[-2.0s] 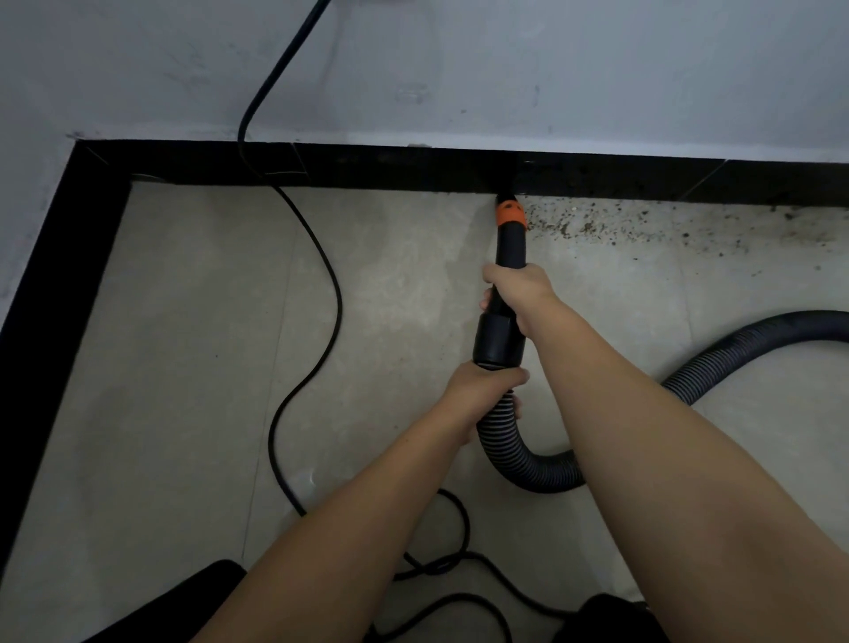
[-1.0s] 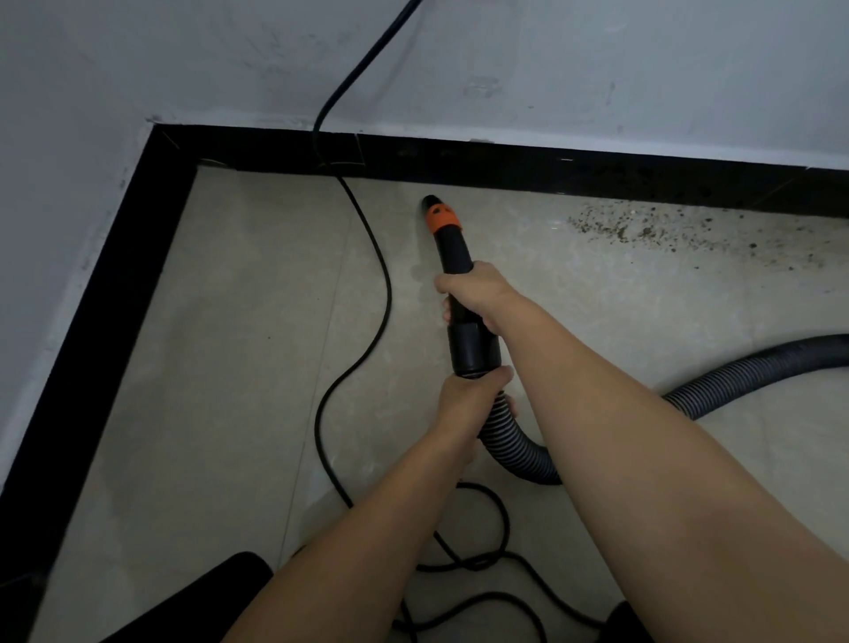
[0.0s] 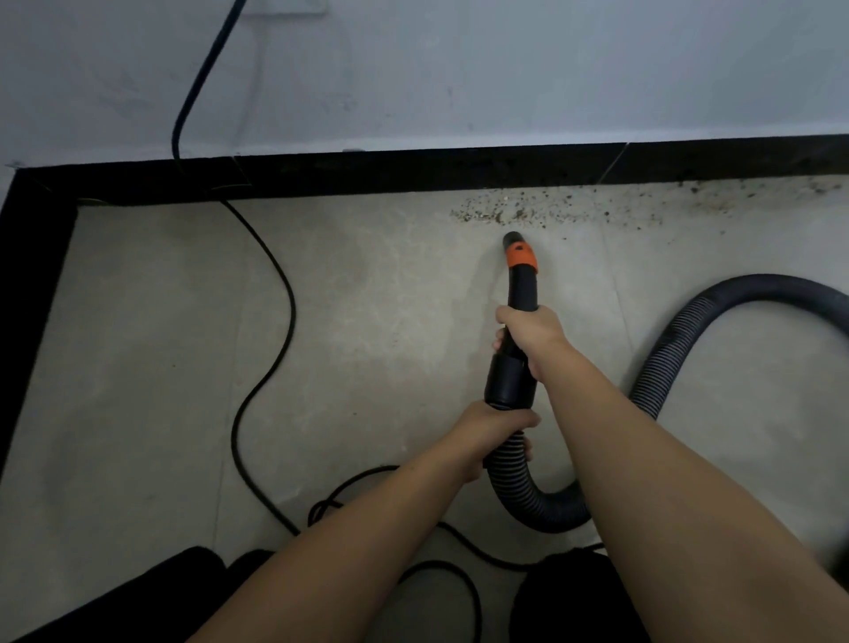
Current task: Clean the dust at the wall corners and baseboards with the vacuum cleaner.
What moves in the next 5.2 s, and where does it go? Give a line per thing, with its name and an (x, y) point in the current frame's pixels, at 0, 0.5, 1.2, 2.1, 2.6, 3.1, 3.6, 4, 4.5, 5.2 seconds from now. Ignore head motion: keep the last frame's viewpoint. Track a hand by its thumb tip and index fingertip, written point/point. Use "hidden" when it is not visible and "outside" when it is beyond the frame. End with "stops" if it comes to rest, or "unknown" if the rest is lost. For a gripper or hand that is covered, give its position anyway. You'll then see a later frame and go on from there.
black vacuum hose with orange-collared nozzle: (511, 377) (575, 358) (579, 365) (528, 339) (506, 327) (571, 329) (579, 310) (551, 315) (509, 306) (568, 299)
left hand: (537, 421)/(530, 419) (613, 401)/(600, 403) (609, 407)/(594, 406) (566, 374)/(555, 377) (541, 360)/(532, 363) (601, 369)/(589, 368) (608, 349)/(598, 348) (585, 349)/(576, 351) (545, 335)/(536, 339) (595, 338)/(584, 337)
right hand: (495, 320)/(504, 317) (543, 309)/(554, 307) (558, 310)/(568, 308) (497, 290)/(507, 288) (477, 279)/(487, 276) (547, 279)/(558, 277) (558, 263)/(569, 259) (524, 268)/(533, 264) (480, 260)/(485, 256) (556, 250)/(564, 249)

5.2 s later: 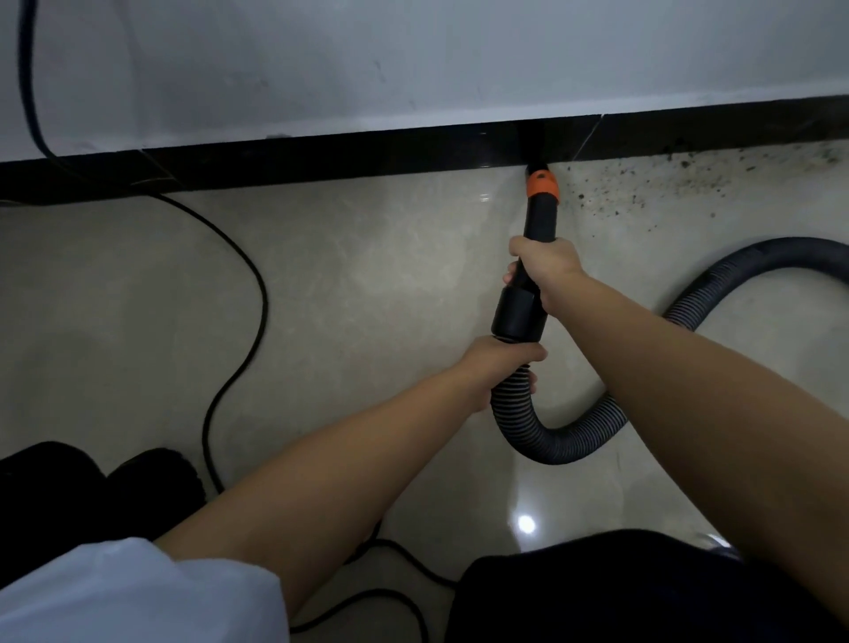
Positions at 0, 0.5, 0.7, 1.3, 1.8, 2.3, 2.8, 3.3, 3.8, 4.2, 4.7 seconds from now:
black vacuum hose with orange-collared nozzle: (520, 312) (512, 322) (486, 330) (489, 368) (578, 407) (584, 396) (632, 387) (594, 368) (557, 366) (581, 345) (603, 344)
left hand: (546, 357)/(534, 357) (544, 362)/(533, 363) (522, 366)/(510, 370) (526, 410)/(514, 412) (602, 465)/(585, 458) (605, 451)/(590, 445) (650, 444)/(632, 433) (620, 418)/(606, 417) (585, 415)/(574, 415) (600, 396)/(588, 394) (625, 394)/(612, 392)
right hand: (509, 252)/(518, 252) (490, 264)/(501, 261) (453, 274)/(460, 271) (459, 308)/(467, 306) (566, 343)/(578, 342) (577, 333)/(588, 331) (629, 325)/(637, 326) (581, 306)/(595, 305) (540, 303)/(553, 303) (581, 286)/(589, 286) (601, 284)/(613, 285)

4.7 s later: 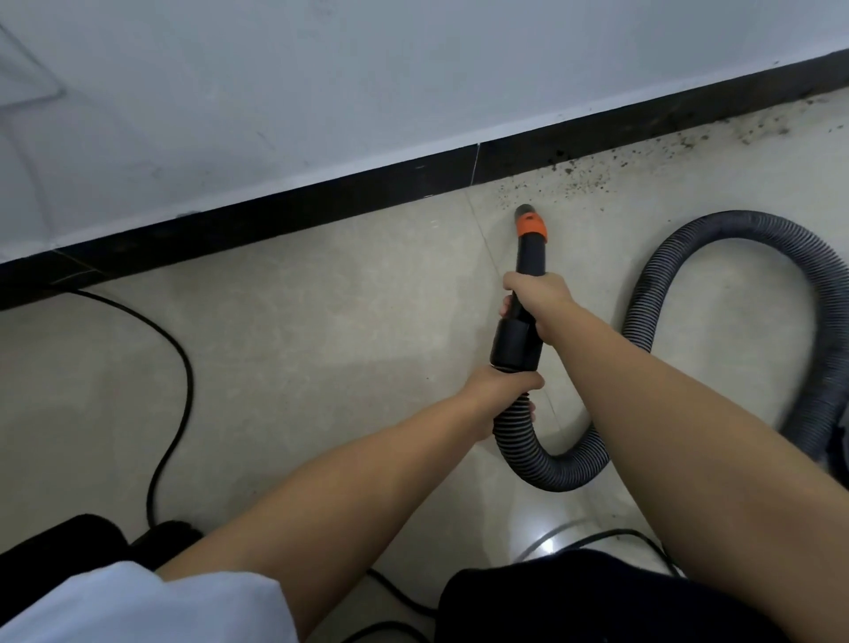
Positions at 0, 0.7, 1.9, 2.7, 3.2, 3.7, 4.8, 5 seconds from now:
black vacuum hose with orange-collared nozzle: (516, 342) (535, 342) (532, 328) (520, 301) (575, 318) (562, 306) (622, 317) (641, 298)
left hand: (543, 384)/(532, 385) (559, 385)/(548, 383) (562, 367)/(553, 368) (545, 338)/(536, 341) (597, 359)/(585, 358) (589, 345)/(579, 348) (614, 362)/(591, 355) (629, 340)/(614, 332)
right hand: (505, 289)/(514, 287) (529, 287)/(540, 285) (511, 276)/(519, 272) (510, 248)/(518, 248) (570, 266)/(577, 265) (549, 254)/(558, 251) (662, 284)/(668, 290) (676, 268)/(688, 271)

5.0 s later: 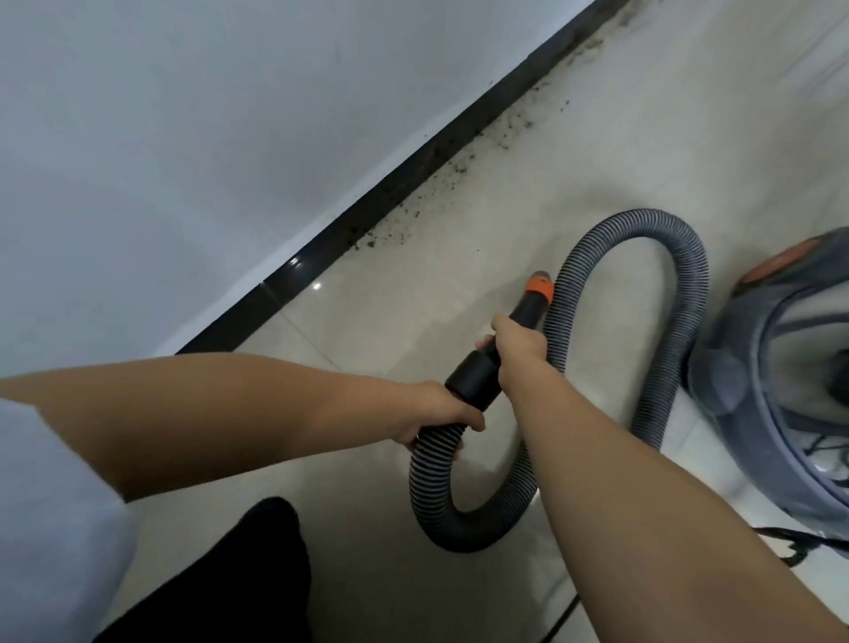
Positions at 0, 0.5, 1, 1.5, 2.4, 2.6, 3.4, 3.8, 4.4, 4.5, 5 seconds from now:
black vacuum hose with orange-collared nozzle: (475, 377) (430, 366) (377, 393) (378, 380) (437, 343) (438, 329) (469, 320) (443, 303) (438, 307) (434, 315) (419, 310)
left hand: (482, 428)/(467, 427) (444, 420)/(434, 414) (411, 435)/(403, 439) (415, 416)/(409, 421) (465, 386)/(455, 385) (463, 368)/(453, 367) (492, 358)/(484, 356) (470, 339)/(462, 340) (464, 343)/(456, 344) (462, 351)/(453, 354) (444, 345)/(435, 348)
right hand: (491, 327)/(500, 331) (426, 313)/(434, 311) (351, 336)/(362, 331) (349, 327)/(356, 323) (416, 294)/(423, 292) (420, 281)/(427, 277) (449, 272)/(456, 269) (423, 257)/(431, 254) (413, 262)/(421, 260) (409, 268)/(417, 267) (398, 266)/(407, 264)

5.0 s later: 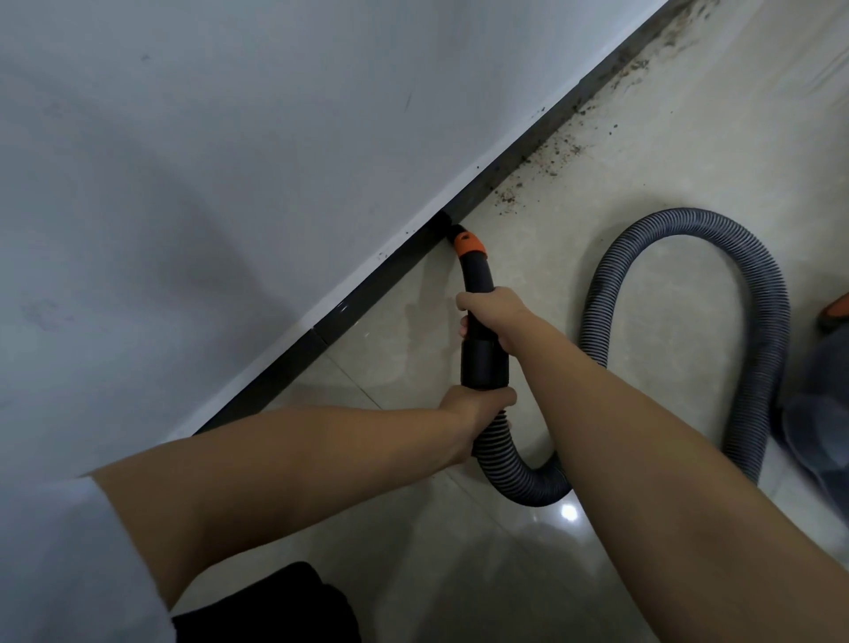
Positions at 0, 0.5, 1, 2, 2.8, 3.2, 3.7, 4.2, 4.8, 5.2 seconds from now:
black vacuum hose with orange-collared nozzle: (484, 359) (509, 389) (518, 360) hidden hidden hidden hidden hidden hidden outside
left hand: (514, 400)/(506, 403) (538, 437)/(526, 435) (546, 404)/(536, 403) unknown
right hand: (459, 310)/(467, 307) (489, 331)/(499, 331) (496, 309)/(506, 307) unknown

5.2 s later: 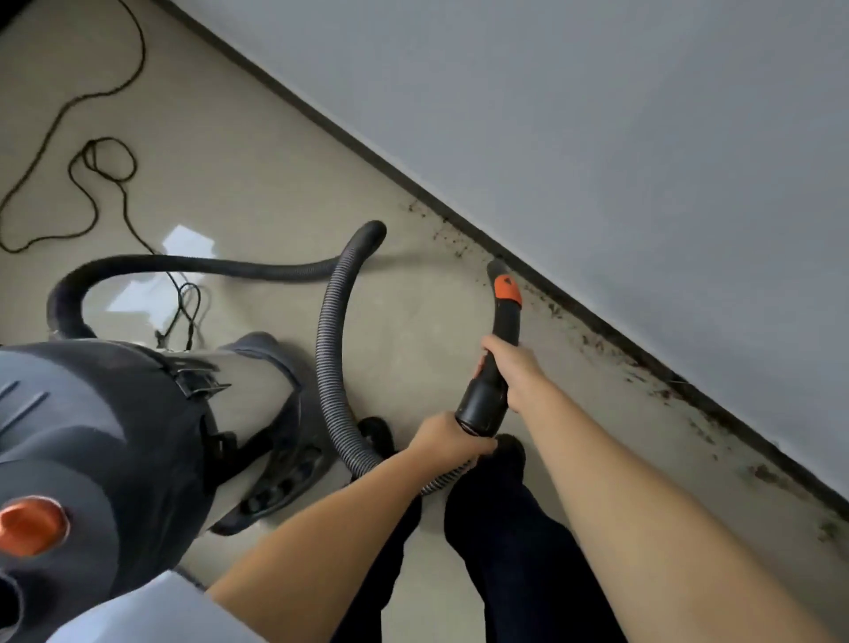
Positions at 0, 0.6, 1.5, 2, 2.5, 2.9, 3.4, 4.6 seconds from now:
black vacuum hose with orange-collared nozzle: (483, 404) (460, 408) (475, 390) (461, 361) (468, 351) (470, 343) (464, 334) (437, 287)
left hand: (493, 446)/(478, 435) (470, 426)/(466, 423) (482, 408)/(477, 401) (470, 381)/(465, 377) (473, 369)/(467, 365) (480, 361)/(473, 359) (474, 350)/(467, 350) (450, 301)/(445, 305)
right hand: (476, 353)/(484, 353) (448, 375)/(451, 375) (470, 357)/(473, 356) (454, 331)/(457, 329) (468, 320)/(471, 319) (463, 312)/(466, 310) (456, 303)/(459, 299) (422, 261)/(423, 259)

